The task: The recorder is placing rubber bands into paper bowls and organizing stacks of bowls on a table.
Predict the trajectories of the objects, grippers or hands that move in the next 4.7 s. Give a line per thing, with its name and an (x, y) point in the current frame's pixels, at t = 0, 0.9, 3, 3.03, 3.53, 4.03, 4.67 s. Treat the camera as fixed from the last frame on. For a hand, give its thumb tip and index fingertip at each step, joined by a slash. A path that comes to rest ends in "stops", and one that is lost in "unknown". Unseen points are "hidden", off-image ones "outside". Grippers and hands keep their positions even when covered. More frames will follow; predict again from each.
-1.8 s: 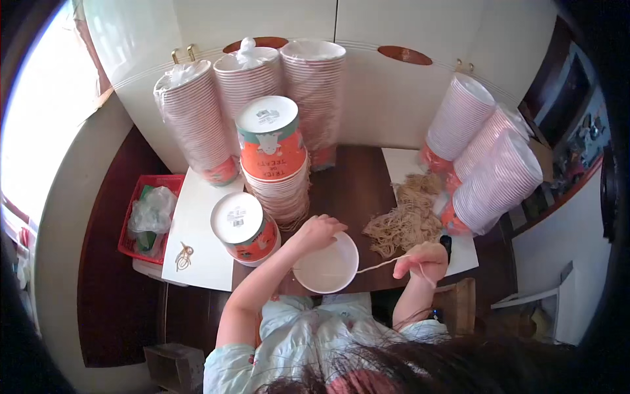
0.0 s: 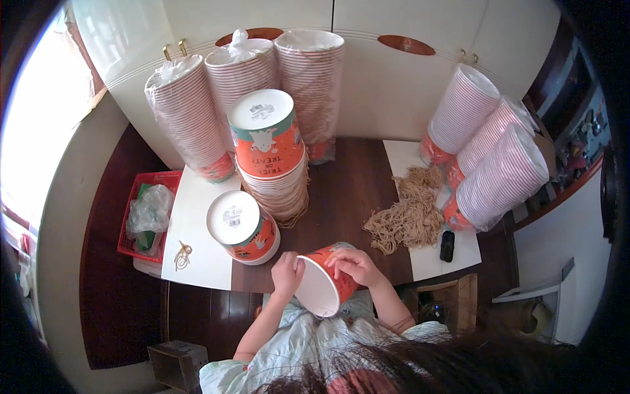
orange and teal paper bucket: (326, 281) (326, 279) (338, 258) (338, 258) (339, 259) (338, 259) (335, 252)
piece of twine: (323, 262) (305, 266) (357, 260) (357, 260) (357, 260) (356, 261) (353, 255)
right hand: (335, 262)/(330, 261) (315, 262)/(310, 261) (317, 258)/(316, 256) (317, 258)/(316, 256) (314, 258)/(315, 256) (314, 258)/(313, 257) (312, 261)/(312, 260)

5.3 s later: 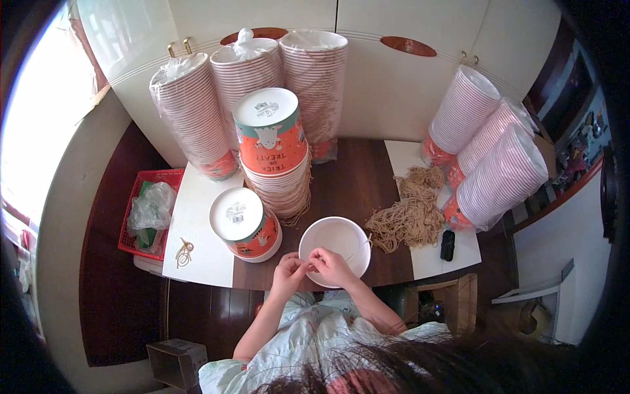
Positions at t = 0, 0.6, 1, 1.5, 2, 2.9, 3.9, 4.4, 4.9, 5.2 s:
piece of twine: (352, 254) (358, 258) (357, 259) (353, 259) (353, 257) (353, 259) (352, 248) (348, 238) (346, 228) (348, 226)
left hand: (307, 266)/(306, 266) (307, 267)/(305, 266) (304, 268)/(302, 265) (298, 261)/(298, 257) (299, 262)/(300, 259) (300, 263)/(300, 259) (304, 266)/(303, 261) (292, 270)/(293, 269) (312, 254)/(312, 249) (311, 254)/(312, 254)
right hand: (311, 259)/(311, 258) (310, 263)/(310, 262) (308, 264)/(308, 263) (308, 262)/(310, 261) (308, 263)/(310, 261) (308, 263)/(311, 262) (310, 262)/(311, 260) (319, 258)/(316, 251) (321, 251)/(319, 248) (323, 252)/(320, 248)

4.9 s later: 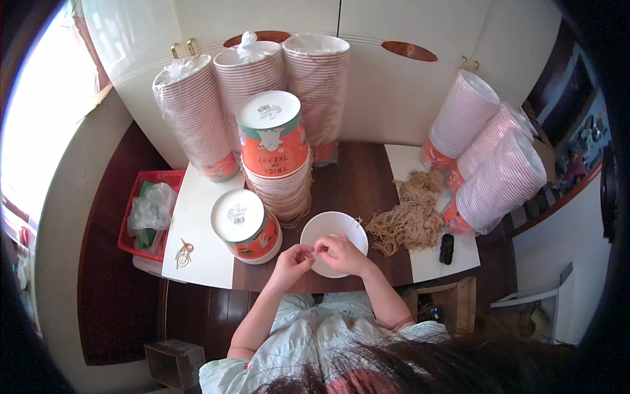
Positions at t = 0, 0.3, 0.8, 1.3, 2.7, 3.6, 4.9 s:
piece of twine: (348, 230) (349, 229) (319, 250) (307, 260) stops
left hand: (312, 257)/(313, 251) (312, 256)/(313, 256) (308, 255)/(306, 254) (305, 258)/(302, 256) stops
right hand: (322, 253)/(320, 250) (324, 254)/(320, 250) (325, 253)/(326, 250) (310, 265)/(315, 260) (311, 258)/(315, 252) stops

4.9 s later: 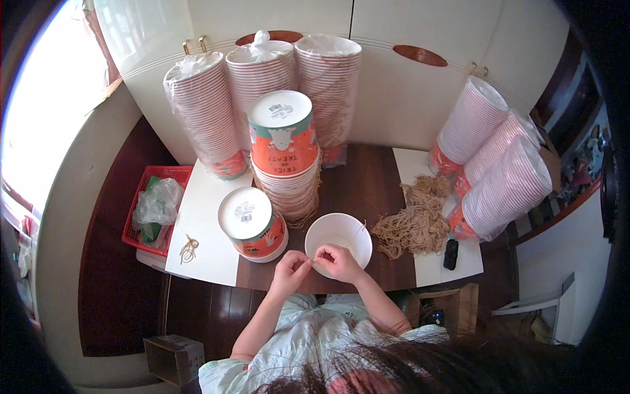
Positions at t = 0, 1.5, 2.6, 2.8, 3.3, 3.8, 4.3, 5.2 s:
orange and teal paper bucket: (338, 244) (336, 247) (334, 248) (336, 248) (336, 248) (337, 245) (354, 241) (280, 120)
piece of twine: (314, 261) (314, 262) (324, 258) (326, 257) (326, 257) (331, 254) (329, 270) hidden
left hand: (309, 263)/(308, 259) (302, 259)/(302, 261) (306, 267)/(303, 264) (309, 267)/(307, 263) (308, 267)/(305, 265) (308, 266)/(307, 266) (318, 248)/(313, 252) (243, 147)/(243, 142)
right hand: (316, 260)/(318, 257) (318, 264)/(320, 265) (335, 250)/(343, 244) (339, 250)/(347, 244) (339, 247)/(345, 243) (347, 241)/(354, 238) (341, 284)/(340, 281) (283, 206)/(285, 202)

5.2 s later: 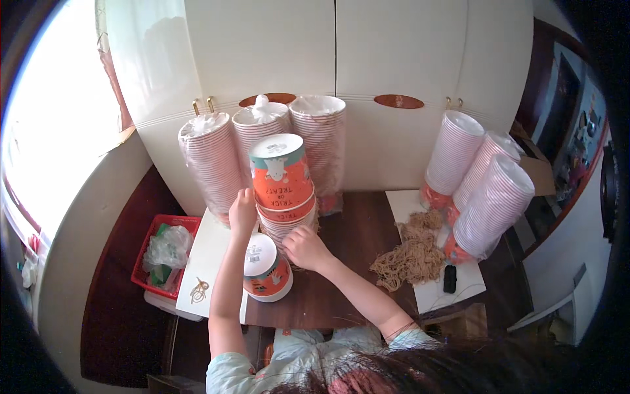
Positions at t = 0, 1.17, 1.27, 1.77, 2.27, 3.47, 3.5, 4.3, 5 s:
orange and teal paper bucket: (264, 264) (260, 263) (256, 262) (253, 271) (268, 273) (374, 182) (375, 180) (363, 204) (370, 200)
orange and teal paper bucket: hidden hidden hidden hidden (304, 305) (349, 238) (349, 238) (349, 238) (342, 229)
short stack of orange paper buckets: (269, 287) (269, 287) (270, 287) (274, 297) (293, 306) (317, 303) stops
left hand: (250, 197)/(250, 193) (260, 283)/(256, 274) (253, 281)/(251, 273) (247, 291)/(237, 284) (257, 301)/(240, 295) (368, 197)/(362, 187) (369, 196)/(364, 187) (354, 208)/(352, 205) (301, 310)/(300, 302)
right hand: (287, 248)/(289, 244) (311, 320)/(311, 311) (312, 322)/(311, 313) (307, 306)/(308, 291) (293, 315)/(313, 272) (348, 275)/(364, 264) (346, 277)/(361, 266) (340, 291)/(342, 283) (340, 251)/(362, 232)

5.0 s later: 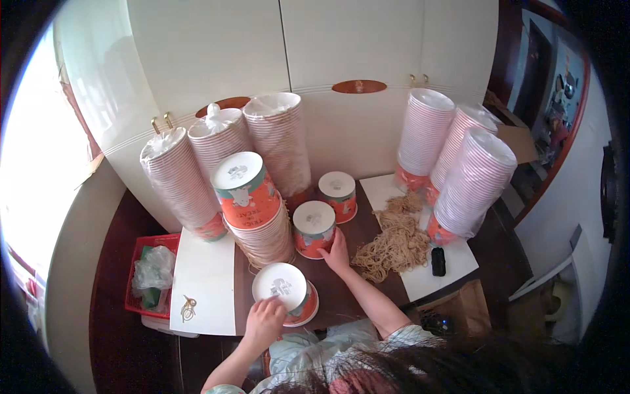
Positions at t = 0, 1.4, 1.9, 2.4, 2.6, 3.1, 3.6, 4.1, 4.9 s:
orange and teal paper bucket: (283, 293) (296, 241) (328, 198) (340, 174) (334, 173) (329, 180) stops
orange and teal paper bucket: hidden (321, 288) (347, 243) (376, 230) (385, 232) (361, 165) (377, 203) (373, 204) (368, 180)
left hand: (286, 317)/(282, 309) (279, 262)/(276, 250) (313, 212)/(309, 201) (324, 173)/(320, 167) (331, 179)/(332, 173) (319, 217)/(319, 207) (237, 302)/(237, 301) (262, 306)/(261, 302) (261, 318)/(258, 313)
right hand: (320, 249)/(339, 226) (331, 303)/(348, 248) (364, 236)/(358, 229) (394, 256)/(392, 250) (401, 261)/(400, 253) (388, 202)/(384, 194) (391, 227)/(391, 221) (380, 227)/(378, 222) (372, 193)/(370, 193)

